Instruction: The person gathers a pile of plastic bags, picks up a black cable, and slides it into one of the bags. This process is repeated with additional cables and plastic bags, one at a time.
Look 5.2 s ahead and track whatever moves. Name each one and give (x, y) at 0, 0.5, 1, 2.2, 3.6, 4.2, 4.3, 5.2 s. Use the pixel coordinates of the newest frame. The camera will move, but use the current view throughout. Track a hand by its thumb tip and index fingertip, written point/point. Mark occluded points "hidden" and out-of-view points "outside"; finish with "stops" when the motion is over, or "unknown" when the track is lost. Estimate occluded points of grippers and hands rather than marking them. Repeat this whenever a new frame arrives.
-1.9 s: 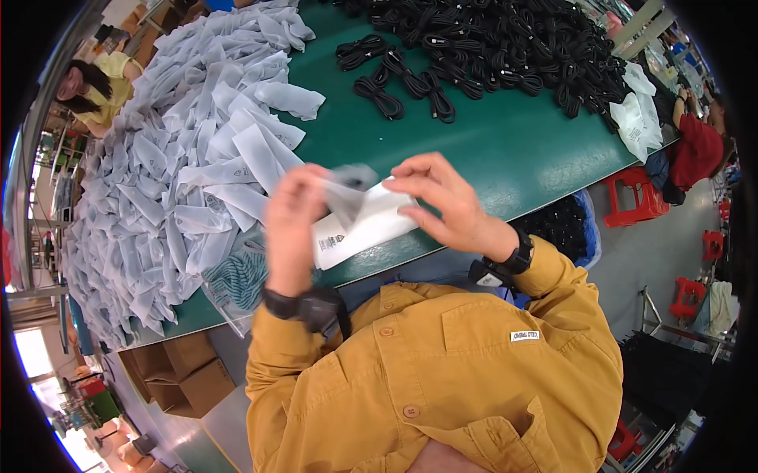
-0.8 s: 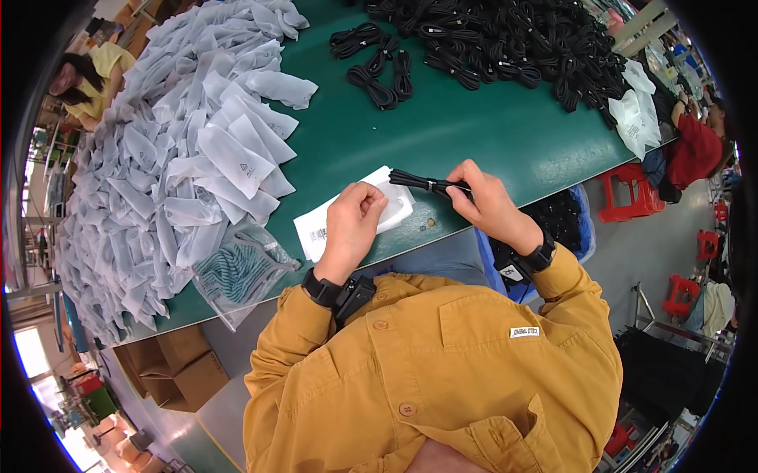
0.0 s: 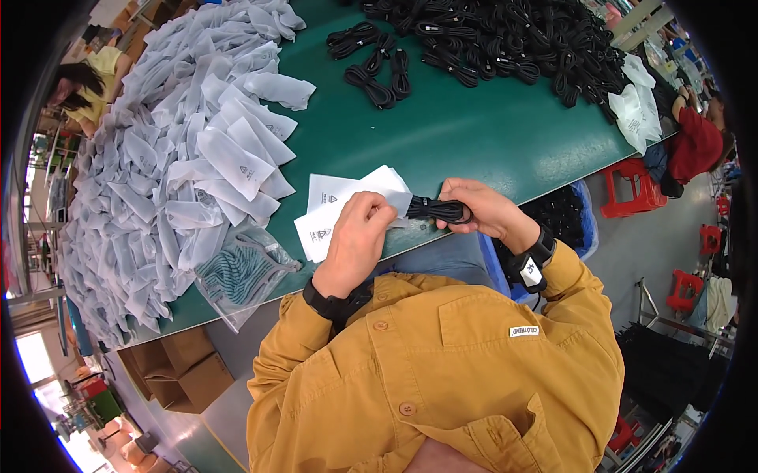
coiled black cable: (434, 210) (414, 195) (377, 182) hidden hidden hidden hidden hidden
coiled black cable: (370, 86) (370, 86) (370, 86) (373, 91) (425, 193) (420, 213) (408, 205) hidden
frosted plastic bag: (353, 197) (376, 214) (377, 231) (260, 118) stops
frosted plastic bag: hidden hidden hidden (337, 213) (343, 213) (340, 201) (336, 209) (257, 146)
left hand: (384, 218)/(387, 214) (381, 200)/(378, 198) (358, 175)/(366, 178) (386, 211)/(380, 203) (368, 208)/(367, 205) (377, 209)/(377, 209) (372, 205)/(371, 204) (260, 167)/(253, 155)
right hand: (442, 192)/(445, 202) (410, 214)/(401, 197) (390, 209)/(381, 196) (391, 109)/(392, 96) (444, 186)/(443, 198) (429, 207)/(425, 205) (424, 208)/(418, 197) (417, 95)/(419, 79)

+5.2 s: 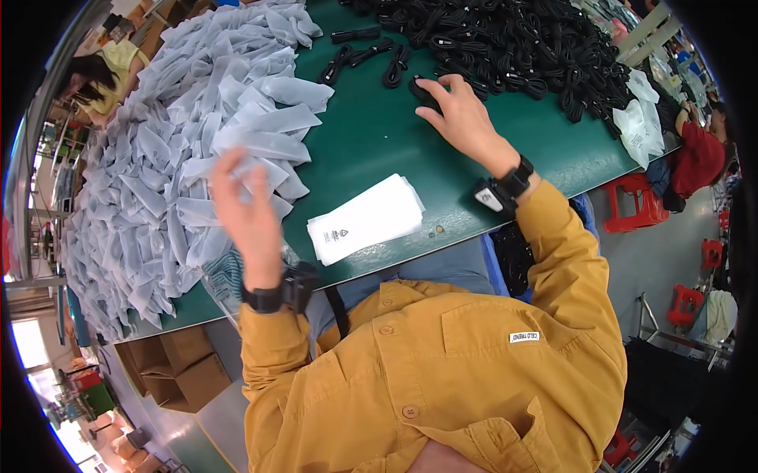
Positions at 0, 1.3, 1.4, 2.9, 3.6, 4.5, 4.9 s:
coiled black cable: (424, 93) (432, 202) (433, 199) hidden hidden hidden hidden
coiled black cable: hidden (459, 80) (459, 80) (453, 76) (432, 168) (429, 217) (405, 195)
frosted plastic bag: (365, 218) (362, 216) (362, 217) (288, 128) stops
left hand: (274, 171)/(268, 159) (393, 209)/(389, 208) (394, 210)/(391, 208) (351, 192)/(348, 177) (386, 210)/(382, 211) (390, 214)/(388, 213) (383, 190)/(383, 189)
right hand: (427, 108)/(429, 93) (450, 219)/(450, 208) (450, 218)/(451, 207) (464, 93)/(464, 73) (444, 181)/(440, 166) (436, 219)/(427, 203) (408, 208)/(402, 180)

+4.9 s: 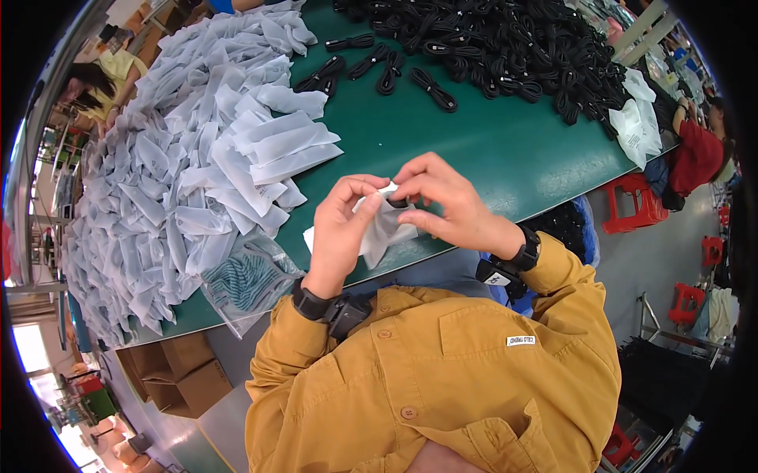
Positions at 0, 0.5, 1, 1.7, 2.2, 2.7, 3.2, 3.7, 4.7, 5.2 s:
coiled black cable: (434, 90) (434, 90) (428, 121) (421, 159) (424, 212) (390, 180) hidden hidden hidden hidden
coiled black cable: hidden hidden hidden hidden hidden hidden hidden hidden (419, 142) (419, 182)
frosted plastic bag: (380, 231) (365, 172) (239, 129) hidden hidden hidden hidden hidden hidden hidden
frosted plastic bag: hidden hidden (361, 225) (358, 226) (362, 223) (378, 204) hidden hidden hidden hidden
pile of filled frosted bags: (181, 174) (181, 174) (181, 174) (181, 174) (181, 174) (181, 174) (165, 166) (171, 160) (183, 177) (183, 177)
left hand: (379, 196)/(379, 195) (298, 149)/(297, 141) (222, 148)/(202, 143) (395, 215)/(390, 210) (393, 212)/(388, 210) (366, 186)/(364, 186) (321, 204)/(325, 152) (263, 168)/(294, 139) (393, 217)/(386, 216) (385, 212)/(380, 210)
right hand: (403, 214)/(397, 186) (364, 161)/(366, 159) (421, 96)/(419, 75) (441, 165)/(435, 157) (440, 209)/(434, 200) (414, 192)/(401, 173) (340, 84)/(333, 57) (342, 95)/(345, 75) (426, 146)/(429, 129) (433, 187)/(429, 172)

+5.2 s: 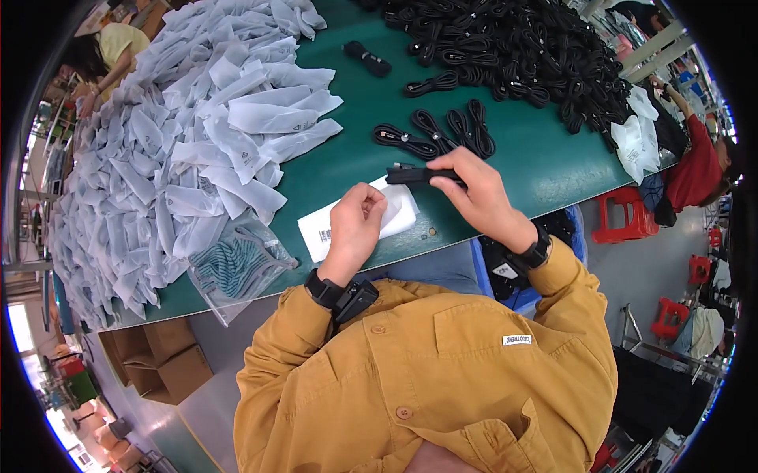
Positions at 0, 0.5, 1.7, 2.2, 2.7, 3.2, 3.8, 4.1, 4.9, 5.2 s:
coiled black cable: (423, 176) (425, 204) hidden hidden hidden hidden hidden hidden hidden hidden
coiled black cable: (405, 141) (405, 141) (432, 196) (429, 218) (412, 208) hidden hidden hidden hidden hidden
coiled black cable: (435, 132) (435, 132) (435, 132) (435, 132) (435, 132) (435, 132) (433, 144) (422, 160) (435, 202) (438, 224)
frosted plastic bag: (355, 218) (359, 199) (270, 148) (270, 148) (270, 148) (270, 148) hidden hidden hidden hidden
frosted plastic bag: hidden hidden (357, 216) (357, 213) (340, 219) (352, 195) (294, 135) stops
left hand: (383, 204)/(378, 202) (392, 205)/(391, 205) (386, 205)/(383, 203) (392, 217)/(393, 215) (374, 204)/(374, 202) (320, 170)/(325, 167) (248, 267)/(240, 258) (261, 247)/(258, 243) (386, 205)/(381, 205) (398, 215)/(397, 214)
right hand: (436, 182)/(434, 168) (422, 207)/(419, 194) (457, 205)/(454, 195) (441, 217)/(435, 221) (425, 218)/(419, 202) (410, 203)/(404, 182) (450, 168)/(454, 152) (440, 173)/(444, 166) (450, 215)/(451, 200) (439, 228)/(438, 218)

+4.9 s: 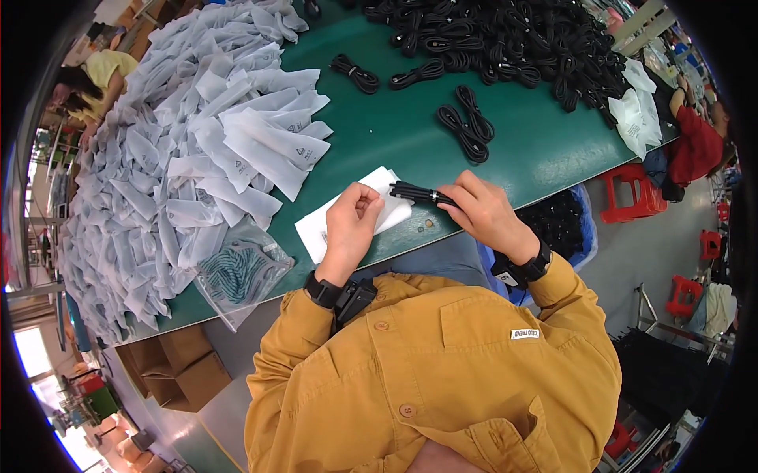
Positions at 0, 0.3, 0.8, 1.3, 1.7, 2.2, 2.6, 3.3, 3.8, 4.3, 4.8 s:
coiled black cable: (424, 194) (430, 216) hidden hidden hidden hidden hidden hidden hidden hidden hidden
coiled black cable: (462, 132) (462, 132) (462, 132) (449, 135) (420, 188) (426, 213) (410, 204) hidden hidden hidden hidden
coiled black cable: (474, 112) (474, 112) (474, 112) (474, 112) (474, 112) (474, 112) (474, 112) (474, 112) (429, 155) (428, 193) (419, 188)
frosted plastic bag: (353, 213) (356, 217) (344, 186) (260, 153) (260, 153) (260, 153) (260, 153) hidden hidden hidden hidden
frosted plastic bag: hidden hidden hidden (347, 217) (352, 213) (350, 207) (372, 214) (232, 144) hidden hidden hidden
left hand: (381, 200)/(375, 201) (392, 209)/(390, 209) (312, 175)/(315, 170) (389, 198)/(385, 190) (377, 199)/(374, 198) (388, 207)/(386, 205) (375, 202)/(371, 198) (193, 148)/(189, 137) (388, 198)/(384, 194) (382, 203)/(378, 202) (379, 203)/(373, 202)
right hand: (445, 206)/(445, 191) (435, 219)/(435, 210) (413, 186)/(414, 157) (466, 148)/(467, 136) (448, 198)/(440, 186) (435, 193)/(426, 203) (415, 213)/(411, 191) (432, 148)/(434, 122) (453, 167)/(447, 150) (457, 196)/(441, 182) (426, 198)/(436, 183)

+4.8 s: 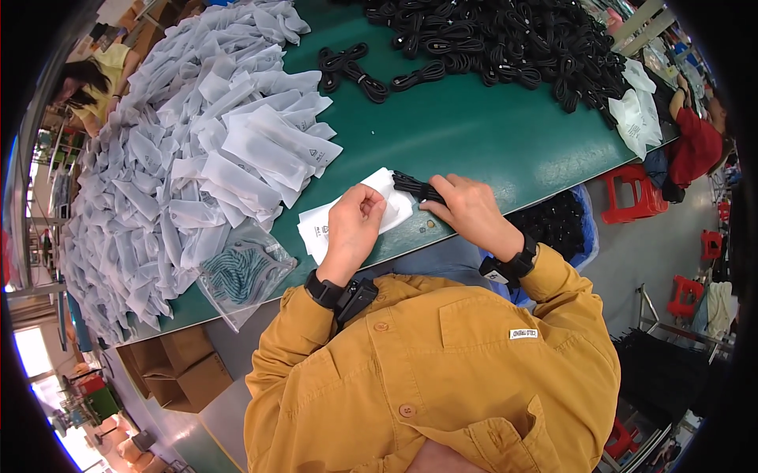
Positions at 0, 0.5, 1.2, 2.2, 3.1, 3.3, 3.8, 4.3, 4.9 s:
coiled black cable: (422, 189) (413, 209) (375, 177) hidden hidden hidden hidden hidden hidden
coiled black cable: (366, 82) (366, 82) (366, 82) (407, 151) (418, 203) (386, 186) hidden hidden hidden
coiled black cable: (328, 70) (328, 70) (328, 70) (328, 70) (328, 70) (328, 70) (331, 61) (387, 144) (412, 152)
coiled black cable: (347, 54) (347, 54) (347, 54) (347, 54) (347, 54) (347, 54) (358, 51) (392, 116) (448, 135)
frosted plastic bag: (354, 214) (345, 202) (364, 213) (260, 145) (260, 145) (260, 145) hidden hidden hidden
frosted plastic bag: hidden hidden hidden (354, 215) (371, 215) (367, 212) hidden hidden hidden
left hand: (381, 204)/(375, 203) (382, 203)/(380, 200) (359, 182)/(356, 179) (385, 205)/(379, 201) (377, 205)/(375, 201) (363, 194)/(359, 188) (313, 177)/(306, 162) (394, 206)/(384, 193) (386, 200)/(382, 198)
right hand: (428, 200)/(438, 184) (426, 215)/(433, 202) (389, 191)/(386, 171) (425, 162)/(427, 147) (421, 207)/(420, 193) (393, 194)/(390, 177) (329, 84)/(326, 70) (406, 162)/(400, 161) (469, 147)/(461, 125)

